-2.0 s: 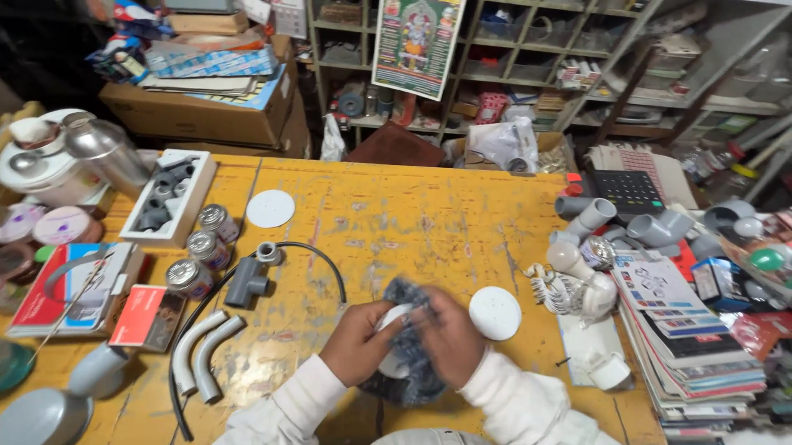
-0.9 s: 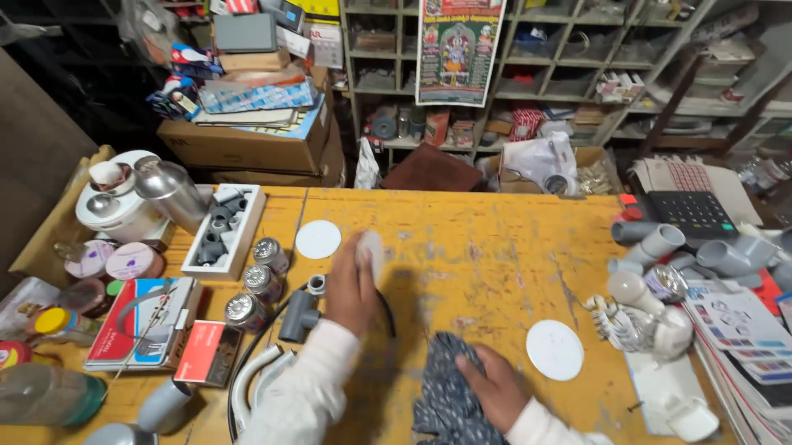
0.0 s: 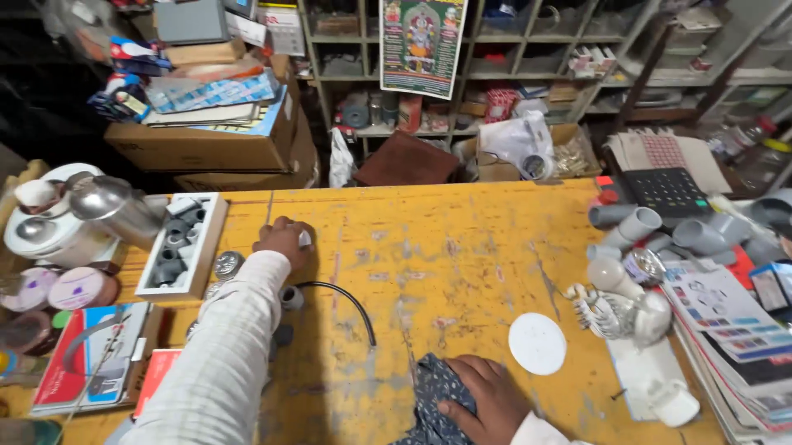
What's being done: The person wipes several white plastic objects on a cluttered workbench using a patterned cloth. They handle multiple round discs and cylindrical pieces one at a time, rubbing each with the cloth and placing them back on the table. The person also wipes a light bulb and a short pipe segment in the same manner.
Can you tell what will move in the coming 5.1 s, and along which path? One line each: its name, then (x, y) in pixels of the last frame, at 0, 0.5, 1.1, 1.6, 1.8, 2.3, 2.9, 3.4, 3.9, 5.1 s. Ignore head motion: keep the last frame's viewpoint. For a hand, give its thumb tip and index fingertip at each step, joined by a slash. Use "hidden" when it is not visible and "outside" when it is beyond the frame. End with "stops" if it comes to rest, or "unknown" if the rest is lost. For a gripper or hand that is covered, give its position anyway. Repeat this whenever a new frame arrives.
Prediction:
dark blue patterned cloth: (436, 405) (450, 411) (450, 411) (377, 409) (412, 352) (433, 360) (451, 330) (417, 391) (443, 389) (481, 418)
white plastic disc: (297, 237) (277, 244) (277, 244) (277, 244) (277, 244) (277, 244) (277, 244) (277, 244) hidden hidden
white plastic disc: (537, 344) (535, 340) (389, 402) (452, 355) (440, 363) (405, 389) (424, 382) (374, 349) (292, 223) (277, 277)
white plastic disc: hidden hidden (544, 346) (544, 346) (544, 346) (544, 346) (544, 346) (544, 346) (544, 346) (417, 387)
left hand: (310, 249)/(307, 229) (350, 241)/(335, 203) (355, 364)/(399, 346) (403, 343)/(439, 310) (393, 345)/(430, 321) (384, 329)/(429, 327) (402, 342)/(421, 313) (333, 307)/(374, 289) (320, 233)/(306, 207) (387, 340)/(426, 322)
right hand: (446, 405)/(452, 361) (524, 367)/(538, 314) (448, 382)/(461, 329) (381, 423)/(382, 355) (419, 326)/(412, 300) (451, 343)/(434, 304) (437, 325)/(453, 316) (446, 417)/(416, 386) (457, 400)/(457, 382) (483, 346)/(492, 316)

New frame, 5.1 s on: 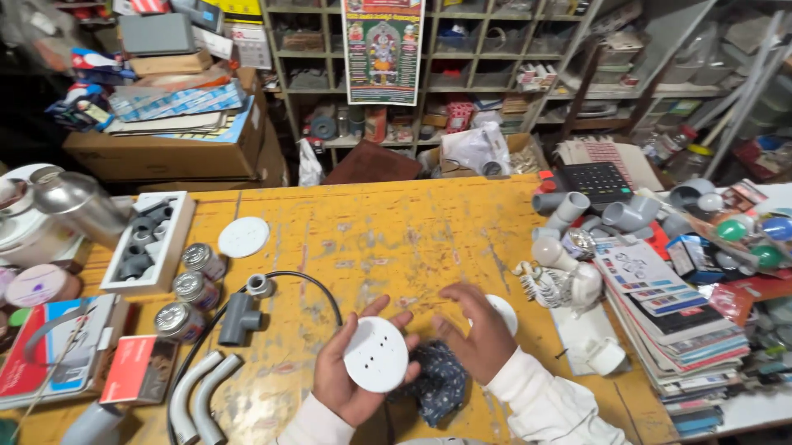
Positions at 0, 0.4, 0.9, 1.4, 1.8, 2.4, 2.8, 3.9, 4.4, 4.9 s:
dark blue patterned cloth: (436, 383) (412, 318) (345, 327) (428, 292) (428, 275) (403, 316) (422, 371) (449, 383) (449, 383) (424, 365)
white plastic disc: (375, 354) (339, 325) (387, 306) (403, 303) (385, 322) (368, 334) (268, 215) (246, 243) stops
white plastic disc: (500, 315) (500, 315) (500, 315) (500, 315) (500, 315) (500, 315) (500, 315) (516, 396) (521, 427) (314, 398)
left hand: (347, 314)/(384, 300) (293, 295)/(339, 273) (330, 290)/(390, 259) (358, 295)/(391, 278) (361, 299)/(380, 275) (354, 306)/(376, 300) (292, 220)/(278, 207) (375, 381)/(379, 366) (419, 368)/(425, 362) (299, 342)/(360, 325)
right hand: (435, 318)/(444, 294) (427, 339)/(414, 306) (377, 346)/(364, 303) (411, 292)/(407, 282) (439, 256)/(433, 260) (421, 332)/(412, 304) (440, 377)/(439, 360) outside/(517, 387) (544, 431)/(540, 417) (439, 410)/(420, 391)

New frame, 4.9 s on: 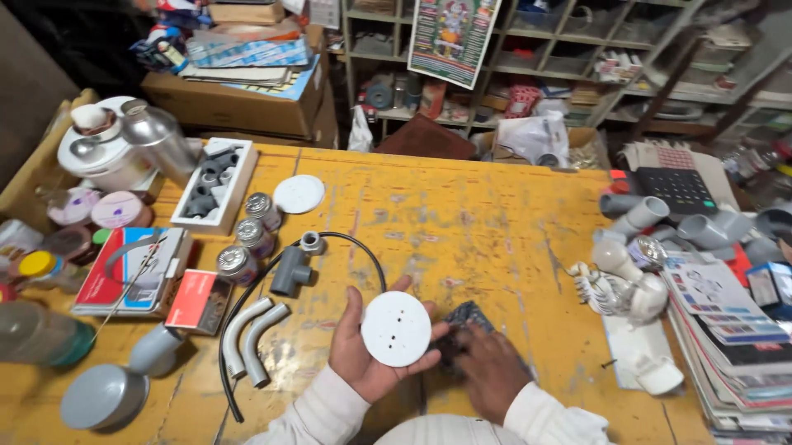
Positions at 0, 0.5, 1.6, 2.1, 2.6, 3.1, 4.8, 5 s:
dark blue patterned cloth: (463, 329) (374, 288) (470, 392) (444, 352) (429, 335) (459, 296) hidden (452, 333)
white plastic disc: (396, 329) (385, 332) (451, 375) (433, 352) (417, 331) (451, 304) (299, 180) (296, 181)
left hand: (351, 288)/(410, 280) (371, 297)/(400, 272) (392, 319)/(403, 332) (379, 310)/(431, 289) (389, 293)/(416, 289) (426, 274)/(457, 269) (295, 161)/(291, 159) (304, 181)/(288, 167)
right hand: (471, 374)/(456, 354) (378, 323)/(367, 275) (439, 321)/(416, 308) (429, 361)/(412, 312) (417, 291)/(416, 278) (443, 291)/(446, 253) unknown

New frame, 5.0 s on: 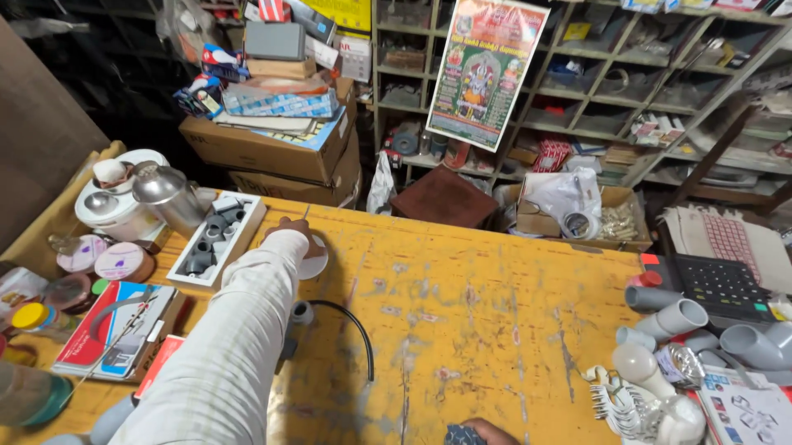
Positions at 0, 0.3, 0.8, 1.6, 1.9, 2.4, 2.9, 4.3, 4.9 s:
dark blue patterned cloth: (463, 435) (447, 406) (448, 440) outside outside outside outside outside outside
white light bulb: (639, 367) (639, 367) (639, 367) (646, 329) (475, 406) (390, 407) (390, 417) (449, 421) (431, 399)
left hand: (317, 250)/(304, 233) (324, 271)/(309, 234) (379, 253)/(353, 225) outside outside/(424, 403) outside/(406, 429) outside/(405, 430) outside outside/(430, 417)
right hand: (465, 438)/(464, 426) (441, 410)/(443, 383) (431, 438)/(443, 385) (637, 360)/(637, 315) (487, 437)/(482, 372) (511, 421)/(507, 414) (570, 394)/(558, 402) outside outside

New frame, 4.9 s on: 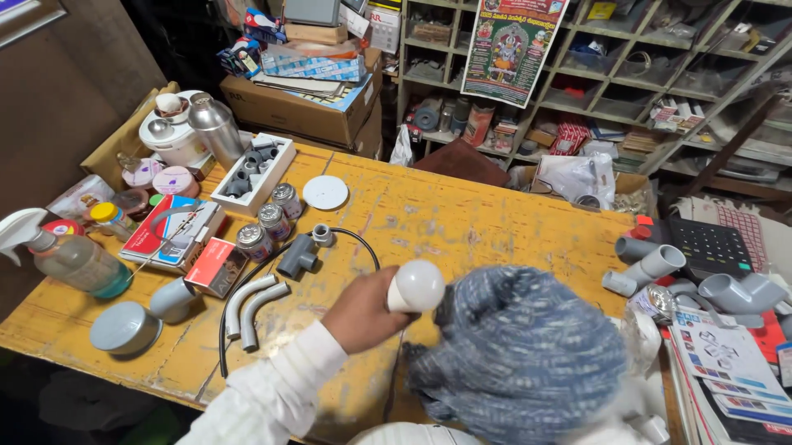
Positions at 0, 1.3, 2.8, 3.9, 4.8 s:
dark blue patterned cloth: (526, 352) (476, 346) (426, 335) (443, 311) (426, 285)
white light bulb: (416, 287) (389, 278) (390, 337) (378, 271) hidden
left hand: (414, 313)/(412, 285) (387, 277)/(399, 282) (406, 361)/(401, 313) (388, 268)/(381, 257) (424, 249)/(426, 255)
right hand: (474, 323)/(464, 298) (527, 293)/(491, 304) (410, 362)/(432, 341) (488, 262)/(483, 292) (440, 239)/(437, 228)

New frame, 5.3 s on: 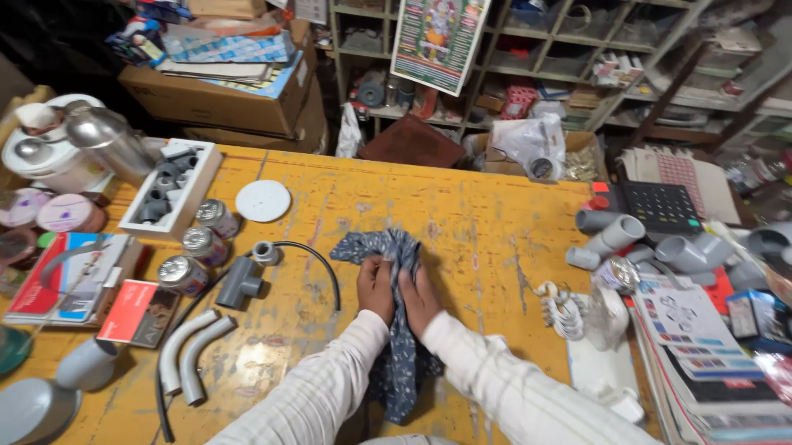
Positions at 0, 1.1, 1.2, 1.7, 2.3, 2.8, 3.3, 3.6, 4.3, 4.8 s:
dark blue patterned cloth: (398, 315) (384, 334) (387, 335) (394, 340) (423, 353) (407, 364) (421, 392) (420, 385) (415, 353) (435, 342)
white light bulb: hidden (391, 302) (392, 302) (399, 282) (403, 326) (399, 320) (376, 368) (384, 360) (401, 349) (431, 358)
left hand: (387, 261)/(389, 264) (335, 234)/(340, 232) (350, 241)/(348, 236) (403, 293)/(396, 285) (407, 326)/(407, 321) (389, 316)/(387, 321) (379, 337)/(390, 343) (397, 346)/(400, 339) (420, 349)/(404, 337) (427, 338)/(424, 346)
right hand: (403, 272)/(412, 253) (403, 282)/(409, 273) (404, 283)/(409, 276) (417, 274)/(417, 270) (424, 268)/(411, 283) (410, 283)/(402, 302) (403, 317)/(398, 307) (418, 309)/(407, 297) (445, 309)/(408, 304) (468, 274)/(453, 296)

